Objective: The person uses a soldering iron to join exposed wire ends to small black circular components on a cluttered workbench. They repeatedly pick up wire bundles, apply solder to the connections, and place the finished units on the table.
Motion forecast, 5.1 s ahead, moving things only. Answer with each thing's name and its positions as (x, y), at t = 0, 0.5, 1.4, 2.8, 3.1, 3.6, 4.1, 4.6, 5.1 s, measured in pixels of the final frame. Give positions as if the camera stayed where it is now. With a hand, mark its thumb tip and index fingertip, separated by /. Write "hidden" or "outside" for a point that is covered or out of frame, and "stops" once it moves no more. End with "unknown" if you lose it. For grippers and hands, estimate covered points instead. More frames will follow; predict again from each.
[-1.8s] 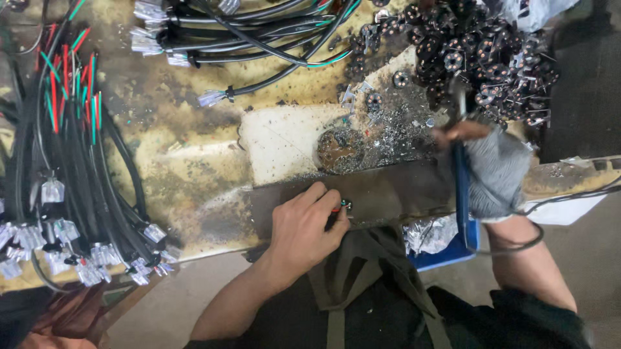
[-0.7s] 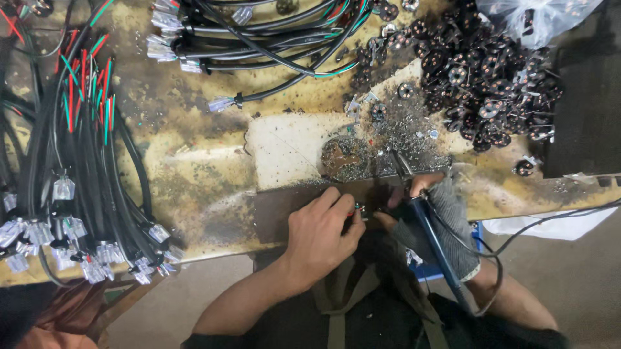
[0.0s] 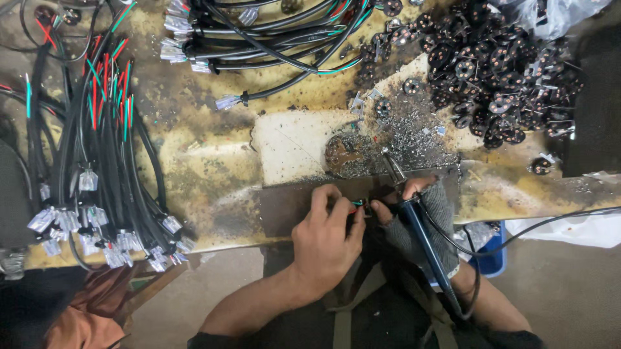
blue-handled soldering iron: (420, 231) (422, 236) (436, 225) (420, 226) (422, 233) (424, 231) (416, 236) (413, 242) (441, 266)
black cable with red and green wires: hidden hidden (243, 170) (353, 213) (339, 220) (333, 227) (314, 187) (333, 217) (334, 217)
small black round component: hidden (365, 183) (363, 193) (363, 193) (363, 198) (364, 197) (363, 205) stops
left hand: (357, 212)/(343, 201) (222, 165)/(204, 117) (234, 225)/(231, 223) (355, 216)/(351, 206) (356, 215)/(351, 209) (357, 219)/(354, 211) (329, 179)/(320, 179) (352, 212)/(345, 208) (356, 214)/(349, 208)
right hand: (376, 203)/(406, 194) (385, 208)/(401, 199) (397, 212)/(410, 192) (371, 211)/(403, 192) (370, 215)/(372, 212) (375, 207)/(406, 194) (374, 216)/(403, 202) (375, 224)/(402, 195) (405, 227)/(411, 228)

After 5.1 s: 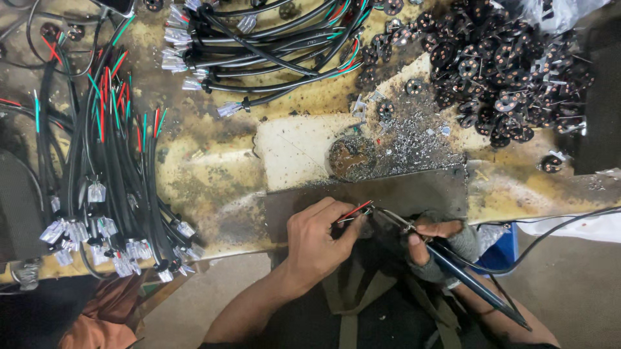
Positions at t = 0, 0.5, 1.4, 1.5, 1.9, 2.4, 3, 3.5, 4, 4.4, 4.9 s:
blue-handled soldering iron: (451, 267) (443, 275) (458, 269) (453, 271) (457, 269) (420, 266) (424, 268) (438, 247) (431, 238) (423, 241) (426, 243)
black cable with red and green wires: (340, 221) (346, 218) (347, 219) (348, 218) (348, 220) (350, 219) (350, 219) (349, 217) (359, 212) (320, 201) (329, 208)
small black round component: (369, 210) (369, 210) (369, 210) (369, 210) (369, 210) (369, 210) (369, 210) (369, 209) (375, 206) (349, 196) (356, 209)
left hand: (362, 217)/(354, 212) (363, 214)/(354, 210) (365, 215)/(356, 210) (365, 215)/(356, 209) (365, 217)/(357, 209) (367, 216)/(359, 209) (367, 216)/(358, 210) (366, 217)/(357, 208) (365, 210)/(362, 203) (337, 186)/(329, 191) (347, 195)/(339, 199)
right hand: (413, 228)/(419, 229) (411, 234)/(408, 238) (419, 224)/(424, 223) (414, 227)/(416, 231) (414, 230)/(417, 239) (397, 250)/(389, 238) (404, 256)/(391, 244) (393, 211)/(410, 199) (380, 200)/(412, 192) (371, 210)/(404, 195) (378, 218)/(391, 207)

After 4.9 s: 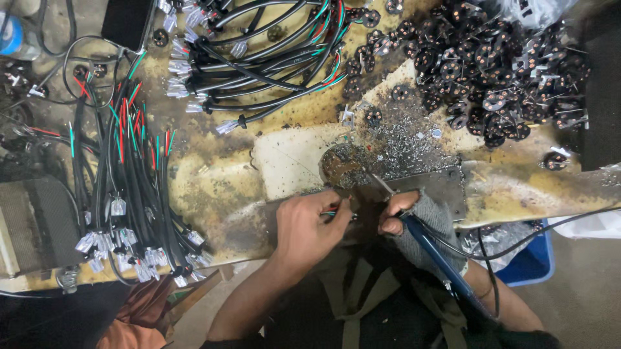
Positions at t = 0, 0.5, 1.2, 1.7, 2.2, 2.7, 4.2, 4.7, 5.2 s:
blue-handled soldering iron: (429, 247) (404, 253) (400, 255) (408, 252) (448, 282) (447, 280) (458, 279) (462, 161) (474, 206)
black cable with red and green wires: (329, 214) (343, 224) (331, 231) (342, 228) (341, 226) (343, 225) (343, 225) (343, 220) (344, 217)
left hand: (346, 201)/(339, 205) (356, 218)/(355, 214) (352, 233)/(349, 233) (353, 221)/(346, 218) (357, 221)/(347, 223) (357, 221)/(346, 222) (358, 221)/(345, 223) (359, 215)/(346, 218) (358, 214)/(347, 214)
right hand: (380, 223)/(393, 212) (371, 230)/(379, 208) (368, 241)/(372, 218) (381, 238)/(379, 220) (408, 243)/(410, 239) (410, 233)/(414, 240) (415, 237)/(414, 249) (452, 123)/(451, 112) (423, 176)/(431, 161)

